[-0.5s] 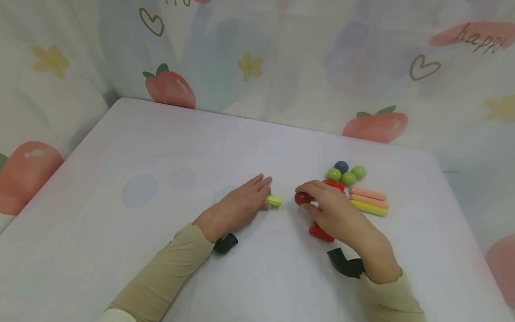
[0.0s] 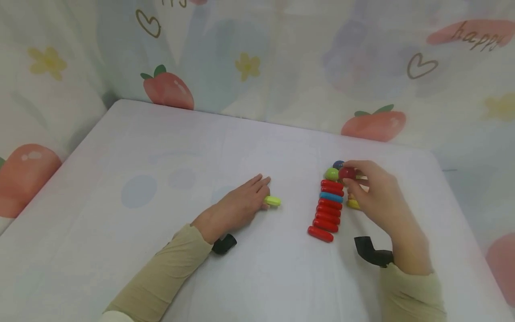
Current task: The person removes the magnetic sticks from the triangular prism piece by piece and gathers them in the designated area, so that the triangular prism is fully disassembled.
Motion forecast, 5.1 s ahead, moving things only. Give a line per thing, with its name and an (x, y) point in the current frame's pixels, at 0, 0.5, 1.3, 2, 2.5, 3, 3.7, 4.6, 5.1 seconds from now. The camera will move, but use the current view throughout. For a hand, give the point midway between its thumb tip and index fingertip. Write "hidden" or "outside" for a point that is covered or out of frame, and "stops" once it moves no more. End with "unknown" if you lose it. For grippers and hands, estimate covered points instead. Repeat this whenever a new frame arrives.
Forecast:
dark red ball: (348, 174) (364, 174) (366, 183) stops
short yellow-green magnetic stick: (272, 201) (272, 201) (272, 201) (271, 202) (271, 200) (271, 205) (279, 205) (288, 200) (304, 212)
right hand: (352, 175) (368, 174) (369, 182) (367, 172) (297, 197) (282, 211) (284, 209) (294, 204) (308, 215)

